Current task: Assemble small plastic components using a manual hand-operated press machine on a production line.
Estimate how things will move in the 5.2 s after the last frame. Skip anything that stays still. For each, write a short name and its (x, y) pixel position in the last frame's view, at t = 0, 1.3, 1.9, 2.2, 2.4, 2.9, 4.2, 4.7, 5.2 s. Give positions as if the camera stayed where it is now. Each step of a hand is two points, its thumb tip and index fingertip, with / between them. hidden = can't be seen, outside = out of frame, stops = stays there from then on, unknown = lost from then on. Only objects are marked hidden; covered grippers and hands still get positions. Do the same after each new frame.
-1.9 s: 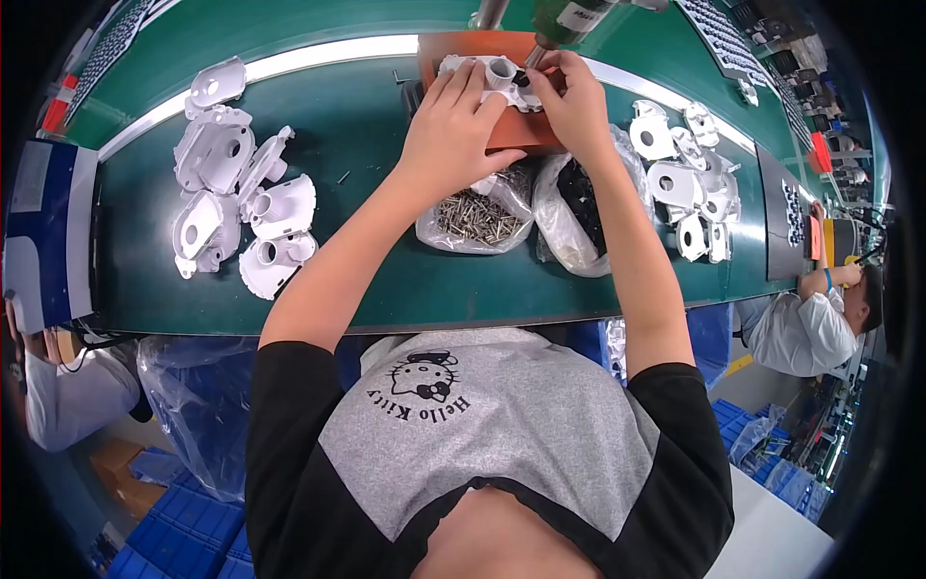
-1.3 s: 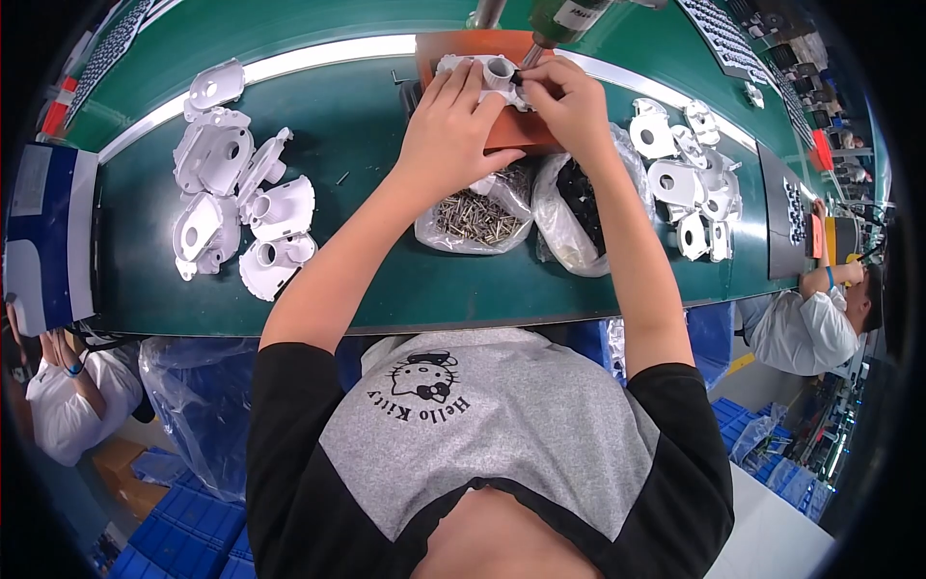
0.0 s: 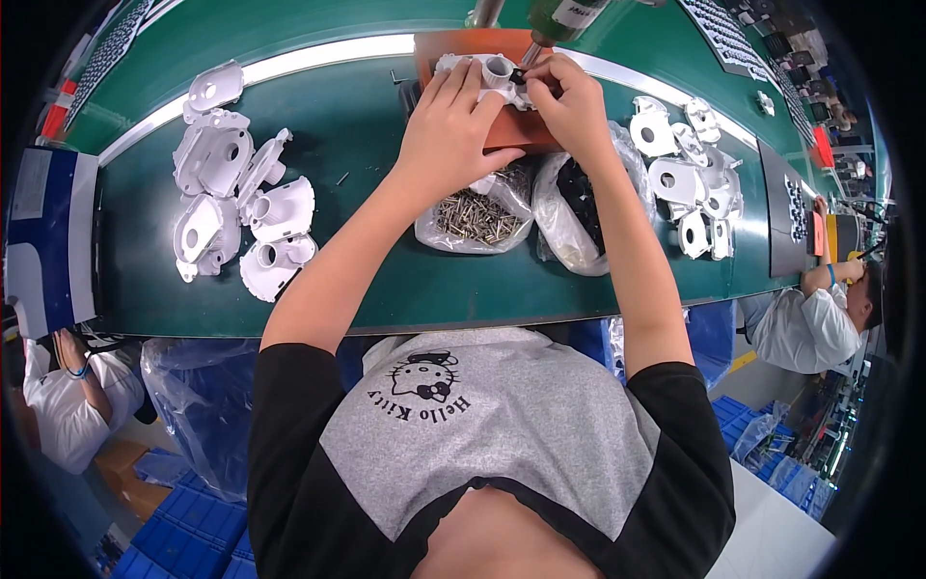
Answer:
press lever with red knob: hidden hidden hidden (775, 69) (702, 110) outside hidden hidden hidden
white plastic housing assembly: (493, 81) (493, 81) (493, 81) (493, 81) (493, 81) (510, 77) (518, 1) stops
white housing half with tube: (282, 210) (282, 210) (282, 210) (282, 210) (282, 210) hidden (291, 200) (523, 238) (535, 201)
white plastic cover plate: (693, 234) (693, 234) (693, 234) (693, 234) hidden hidden (672, 231) (556, 252) (556, 187)
small black plastic piece: (518, 77) (519, 78) (519, 78) (519, 78) (519, 78) (499, 70) hidden hidden hidden
right hand: (532, 82)/(531, 74) (658, 7)/outside unknown

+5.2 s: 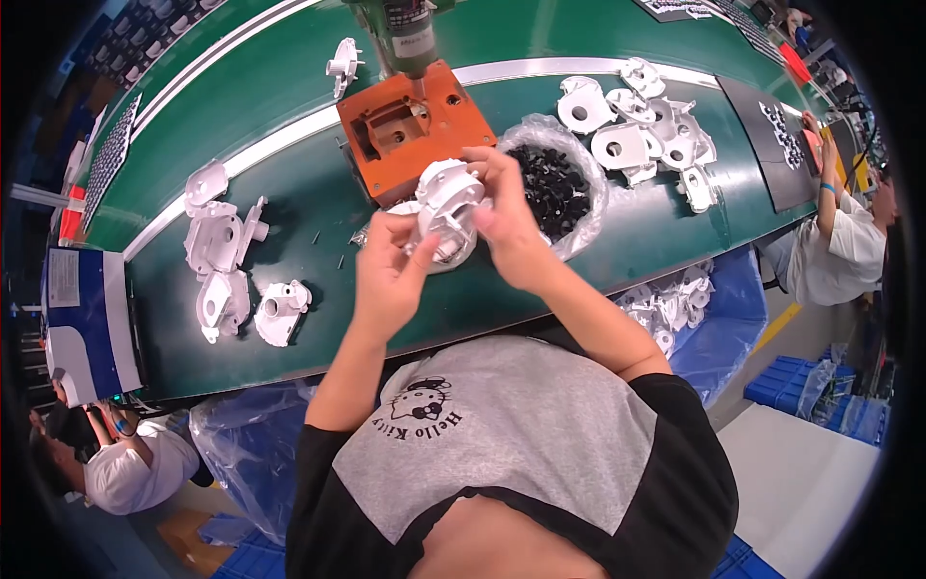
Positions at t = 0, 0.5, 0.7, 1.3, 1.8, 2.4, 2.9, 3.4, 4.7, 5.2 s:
white housing half with tube: (444, 214) (403, 114) (405, 120) stops
small black plastic piece: hidden hidden (576, 169) (435, 102) (426, 108) stops
left hand: (428, 238)/(414, 218) (395, 139)/(388, 128) (403, 155)/(394, 137) (433, 177)/(399, 133) stops
right hand: (464, 211)/(467, 153) (572, 175)/(569, 158) (577, 180)/(572, 159) (441, 102)/(439, 92) (436, 118)/(430, 106) (427, 243)/(417, 236) (448, 108)/(458, 103) (433, 93)/(432, 78) (441, 148)/(432, 93) outside

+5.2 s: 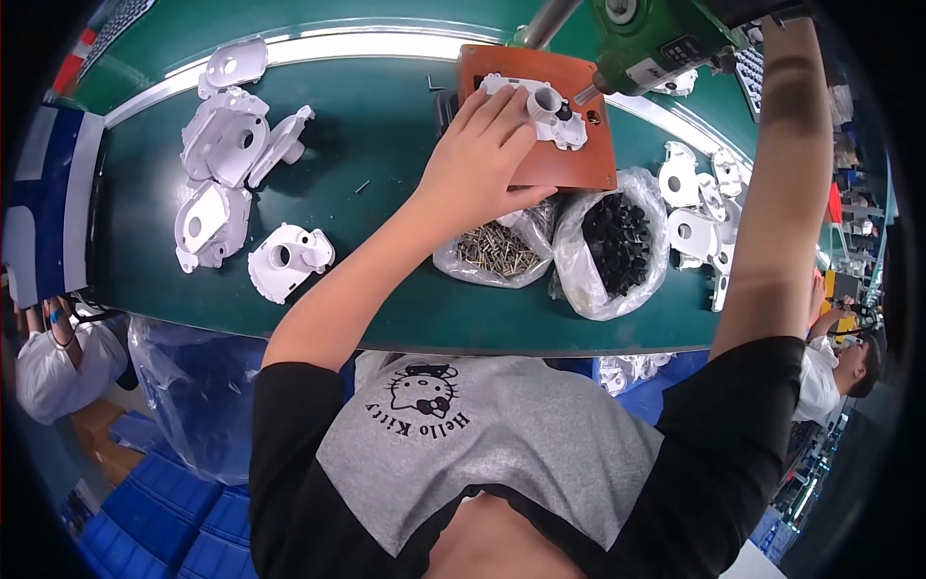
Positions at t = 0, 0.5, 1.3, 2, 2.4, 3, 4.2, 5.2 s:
white housing half with tube: (540, 113) (540, 113) (507, 103) (540, 32) stops
white housing half with tube: (289, 261) (289, 261) (289, 261) (305, 246) (501, 223) (507, 230) (540, 105) (543, 111)
white plastic cover plate: (692, 234) (692, 234) (692, 234) (736, 213) (549, 270) (556, 252) hidden hidden
small black plastic piece: hidden hidden hidden hidden hidden hidden (623, 227) (568, 107)
left hand: (544, 186)/(532, 127) (542, 177)/(529, 119) (459, 65)/(453, 51) (305, 258)/(301, 229) (477, 221)/(489, 195) (489, 220)/(504, 202) (512, 131)/(517, 125) (542, 164)/(543, 120)
right hand: (787, 36)/(772, 29) (801, 330)/(787, 318) (742, 130)/(731, 113) (745, 219)/(744, 208) (585, 259)/(564, 234) (590, 254)/(569, 214) (620, 236)/(622, 221) (573, 121)/(569, 105)

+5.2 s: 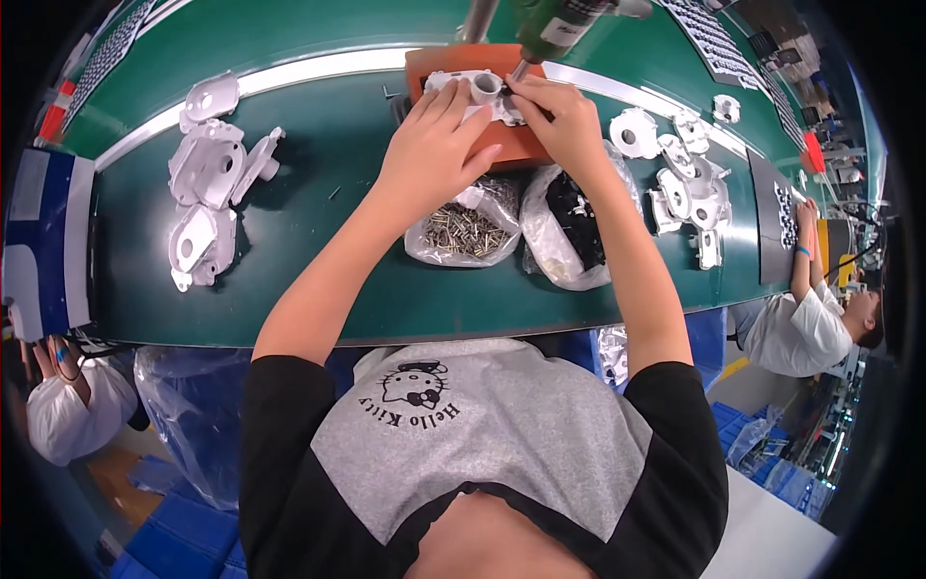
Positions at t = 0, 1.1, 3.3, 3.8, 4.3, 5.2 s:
press lever with red knob: hidden hidden hidden (716, 69) outside outside
white housing half with tube: (480, 96) (480, 96) (480, 96) (480, 96) (497, 93) outside
left hand: (491, 146)/(485, 106) (475, 134)/(484, 107) (475, 139)/(484, 112) (466, 140)/(476, 113) (474, 108)/(478, 64) (253, 150)/(260, 140)
right hand: (515, 102)/(509, 89) (514, 153)/(505, 144) outside (827, 191)/(810, 160) unknown

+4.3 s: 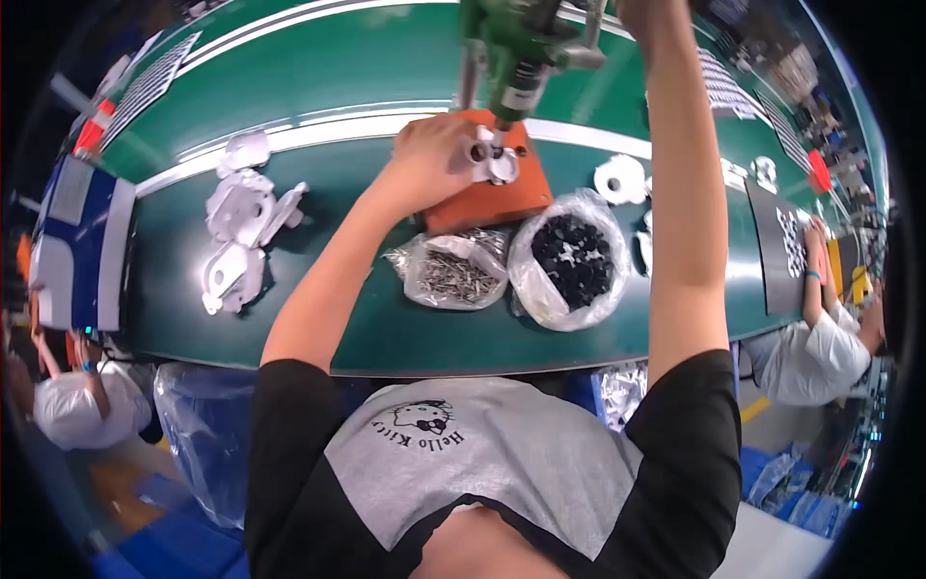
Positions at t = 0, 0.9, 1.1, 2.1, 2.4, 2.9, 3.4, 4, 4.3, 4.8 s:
press lever with red knob: (625, 49) outside outside outside outside outside hidden hidden hidden hidden
white housing half with tube: (485, 156) (527, 6) stops
white housing half with tube: (284, 211) (295, 211) (378, 206) (510, 217) (483, 175) (477, 155) stops
white plastic cover plate: hidden (641, 160) (614, 198) (511, 230) hidden hidden hidden hidden hidden hidden
small black plastic piece: hidden hidden hidden hidden hidden hidden (560, 211) (508, 156) (503, 153) (498, 157)
left hand: (469, 170)/(473, 130) (282, 198)/(289, 190) (345, 184)/(352, 176) (488, 244)/(469, 209) (456, 200)/(463, 180) (460, 181)/(463, 164) (482, 194)/(483, 168) (493, 208)/(484, 174) (468, 189)/(482, 168) (465, 188)/(482, 169)
right hand: outside (640, 165)/(645, 142) (603, 194)/(625, 153) (515, 241)/(543, 174) (566, 249)/(575, 220) (576, 255)/(575, 251) (568, 205)/(569, 202) (508, 153)/(519, 153) (505, 149)/(526, 123) (450, 276)/(452, 264)

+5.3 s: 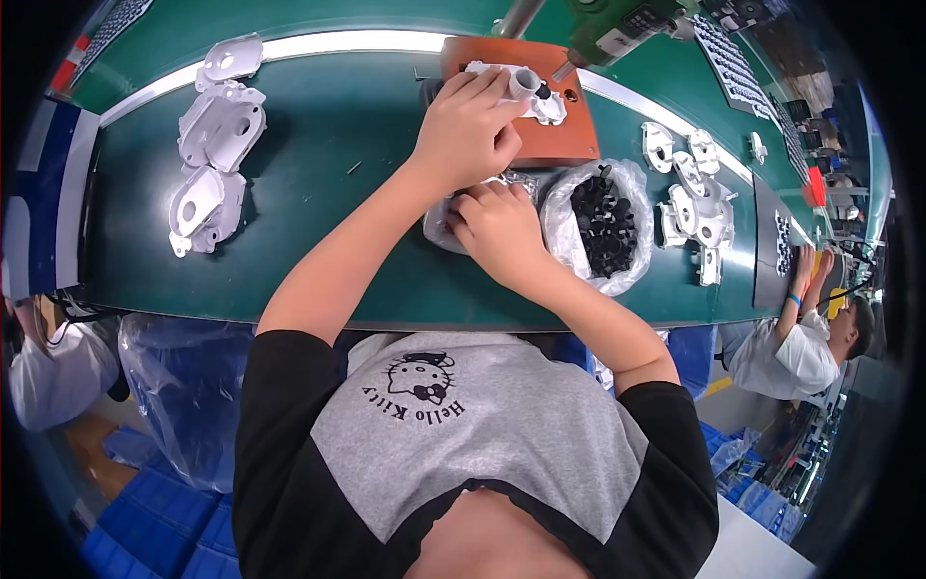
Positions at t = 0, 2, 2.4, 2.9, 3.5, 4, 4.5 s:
white housing half with tube: (524, 91) (524, 91) (523, 90) outside outside stops
white housing half with tube: (227, 130) (227, 130) (227, 130) (227, 130) (223, 77) (463, 131) (550, 184)
white plastic cover plate: (657, 146) (657, 146) (657, 146) (652, 141) (685, 140) (590, 171) (548, 173)
left hand: (506, 122)/(524, 100) (507, 129)/(523, 106) (501, 100)/(514, 69) (430, 29)/outside (212, 101)/(202, 80) (414, 70)/(420, 63) (471, 116)/(482, 139)
right hand: (456, 218)/(465, 208) (730, 305)/(707, 296) unknown

